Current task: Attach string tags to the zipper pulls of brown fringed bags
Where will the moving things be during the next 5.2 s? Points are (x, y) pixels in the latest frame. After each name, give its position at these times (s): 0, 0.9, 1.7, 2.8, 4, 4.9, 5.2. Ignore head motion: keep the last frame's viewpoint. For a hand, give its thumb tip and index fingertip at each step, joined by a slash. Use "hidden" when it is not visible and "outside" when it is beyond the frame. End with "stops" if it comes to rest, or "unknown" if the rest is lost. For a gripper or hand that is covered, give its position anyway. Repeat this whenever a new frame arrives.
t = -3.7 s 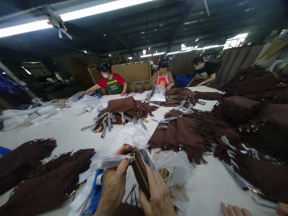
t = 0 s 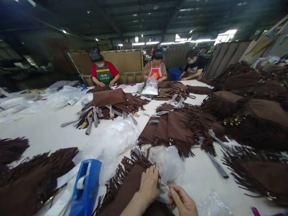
brown fringed bag with gold zipper: (130, 191) (133, 196) (132, 197) (132, 199) (135, 197) (135, 196) (135, 194)
left hand: (153, 186)/(159, 176) (140, 190)/(150, 172) (142, 188)/(147, 171) (144, 194)/(150, 176) (143, 163)/(141, 170) (147, 166)/(147, 167) (152, 175)/(153, 171)

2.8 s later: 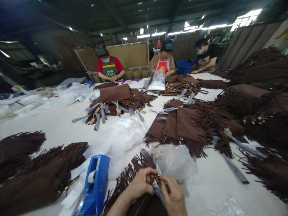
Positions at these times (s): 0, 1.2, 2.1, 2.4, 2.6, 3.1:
brown fringed bag with gold zipper: (141, 199) (145, 197) (144, 195) (144, 194) (145, 195) (146, 186)
left hand: (154, 195)/(159, 177) (152, 162)/(150, 169) (157, 166)/(156, 167) (161, 175)/(163, 171) (160, 173)/(163, 175) (162, 172)/(160, 176)
right hand: (162, 181)/(159, 181) (164, 182)/(162, 178) (163, 174)/(160, 175) (163, 174)/(160, 174) (164, 174)/(161, 175) (164, 176)/(161, 179)

